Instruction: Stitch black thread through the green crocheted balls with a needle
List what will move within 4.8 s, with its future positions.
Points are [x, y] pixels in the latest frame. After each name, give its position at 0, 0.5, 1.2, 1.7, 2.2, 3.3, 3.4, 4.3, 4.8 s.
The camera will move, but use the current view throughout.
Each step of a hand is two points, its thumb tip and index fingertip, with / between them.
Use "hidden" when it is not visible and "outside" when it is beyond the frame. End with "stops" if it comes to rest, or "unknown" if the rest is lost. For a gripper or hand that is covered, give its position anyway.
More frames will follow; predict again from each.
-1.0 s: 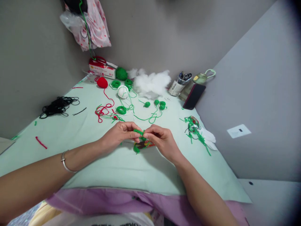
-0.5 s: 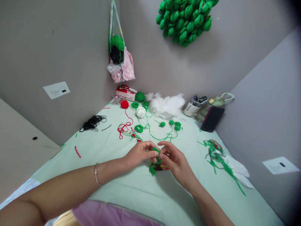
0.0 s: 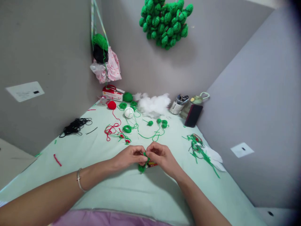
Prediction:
small green and red crocheted ball: [145, 156] [144, 160] [142, 150] [138, 146] [137, 144] [139, 143] [140, 145] [143, 150] [132, 157]
orange thread snips: [151, 164] [151, 164] [151, 164] [151, 164] [151, 164] [163, 143] [165, 142] [152, 150] [160, 157]
sewing needle: [146, 152] [154, 140] [173, 135] [174, 136] hidden hidden hidden hidden hidden
left hand: [150, 160]/[145, 160] [151, 165]/[146, 166] [149, 153]/[145, 155] [143, 143]/[140, 146] [141, 141]/[143, 139] [142, 144]/[144, 133] [142, 145]/[144, 134] [146, 153]/[148, 139] [132, 126]/[132, 123]
right hand: [146, 153]/[148, 156] [157, 139]/[157, 143] [175, 131]/[177, 134] [175, 131]/[175, 133] [156, 157]/[156, 154] [163, 146]/[164, 147] [165, 144]/[167, 145] [153, 150]/[154, 158] [163, 144]/[162, 146]

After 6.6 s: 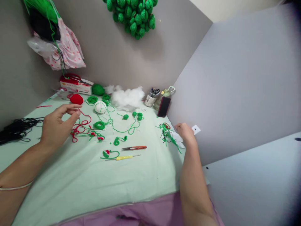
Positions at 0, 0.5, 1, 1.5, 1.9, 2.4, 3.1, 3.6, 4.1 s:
short dark yarn scrap: [173, 130] [172, 131] [178, 123] [165, 132] [174, 127] [169, 133] [178, 127] [173, 133] [161, 141]
left hand: [79, 112]/[80, 106] [80, 113]/[82, 108] [80, 113]/[81, 108] [81, 114]/[82, 109] [81, 115]/[83, 109] [82, 115]/[83, 110] [84, 114]/[85, 110] [84, 116]/[86, 111] [99, 126]/[102, 125]
right hand: [175, 128]/[174, 129] [172, 127]/[173, 127] [183, 120]/[182, 120] [161, 132]/[161, 129] [176, 123]/[177, 125] [171, 134]/[170, 131] [182, 121]/[182, 121] [176, 129]/[174, 131] [149, 119]/[151, 123]

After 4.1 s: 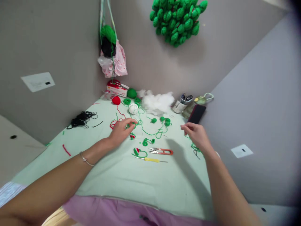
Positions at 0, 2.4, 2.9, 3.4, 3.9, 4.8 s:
black yarn bundle: [82, 119] [96, 121] [102, 128] [94, 119] [96, 114] [89, 102]
long black thread: hidden [157, 128] [117, 135] [165, 98] [142, 147] [127, 142]
left hand: [135, 125]/[137, 125] [108, 103]/[105, 107] [117, 106]/[115, 110] [106, 103]/[103, 105] [105, 99]/[104, 103] [101, 105]/[99, 105]

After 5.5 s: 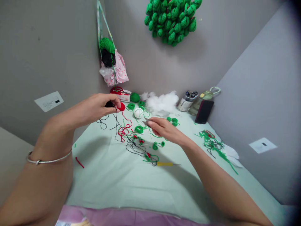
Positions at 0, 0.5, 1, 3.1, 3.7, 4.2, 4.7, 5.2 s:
orange thread snips: [150, 124] [118, 122] [126, 128] [113, 120] [135, 129] [179, 148] stops
black yarn bundle: [110, 105] [109, 105] [97, 106] [94, 107] [96, 135] [99, 129] stops
left hand: [120, 110]/[118, 111] [118, 110]/[119, 111] [104, 110]/[104, 111] [102, 111]/[103, 111] [111, 124]/[111, 127] [139, 142]/[137, 145] [138, 139]/[138, 141] [137, 139]/[138, 140]
right hand: [149, 122]/[154, 130] [118, 126]/[118, 126] [125, 128]/[126, 130] [114, 122]/[115, 124] [138, 131]/[140, 134] [156, 134]/[156, 134] [144, 142]/[144, 144] [143, 140]/[140, 140]

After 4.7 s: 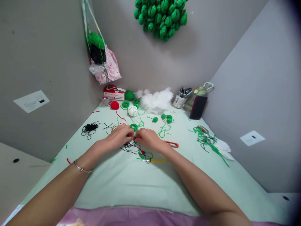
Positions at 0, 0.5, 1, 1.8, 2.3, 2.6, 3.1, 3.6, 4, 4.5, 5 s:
long black thread: [133, 148] [132, 148] [130, 145] [165, 85] [169, 153] [169, 153] [147, 146] [166, 141] [158, 139] stops
left hand: [131, 137]/[132, 139] [131, 138]/[132, 139] [141, 124]/[139, 125] [81, 71]/[77, 78] [114, 93]/[111, 87] [167, 136]/[172, 117] [152, 126]/[151, 127] [157, 117]/[155, 115] [160, 115]/[158, 118] [161, 118]/[157, 120] [158, 115]/[155, 119]
right hand: [137, 140]/[138, 142] [137, 138]/[134, 138] [136, 129]/[137, 131] [232, 86]/[208, 122] [252, 87]/[250, 89] [160, 115]/[159, 116] [151, 148]/[151, 151] [166, 116]/[167, 118] [159, 118]/[161, 120] [160, 120]/[161, 121] [157, 117]/[159, 118]

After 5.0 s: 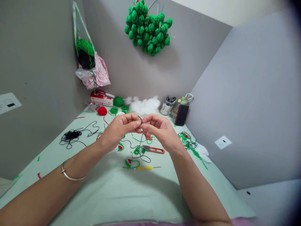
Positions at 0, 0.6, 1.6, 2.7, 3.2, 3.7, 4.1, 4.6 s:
long black thread: [142, 144] [144, 144] [144, 144] [148, 142] [151, 140] [161, 134] [161, 134] [151, 127]
sewing needle: [141, 122] [145, 121] [144, 123] [143, 120] [145, 120] [170, 111] [168, 113] [155, 120]
left hand: [143, 122]/[140, 126] [142, 120]/[141, 125] [146, 124]/[143, 128] [141, 120]/[141, 123] [135, 116]/[132, 118] [82, 86]/[79, 86] [97, 91]/[96, 91] [146, 137]/[152, 138]
right hand: [141, 125]/[143, 126] [152, 113]/[153, 117] [145, 118]/[147, 123] [150, 117]/[151, 121] [149, 121]/[148, 124] [172, 111]/[172, 114] [171, 112]/[171, 116] [157, 118]/[157, 122]

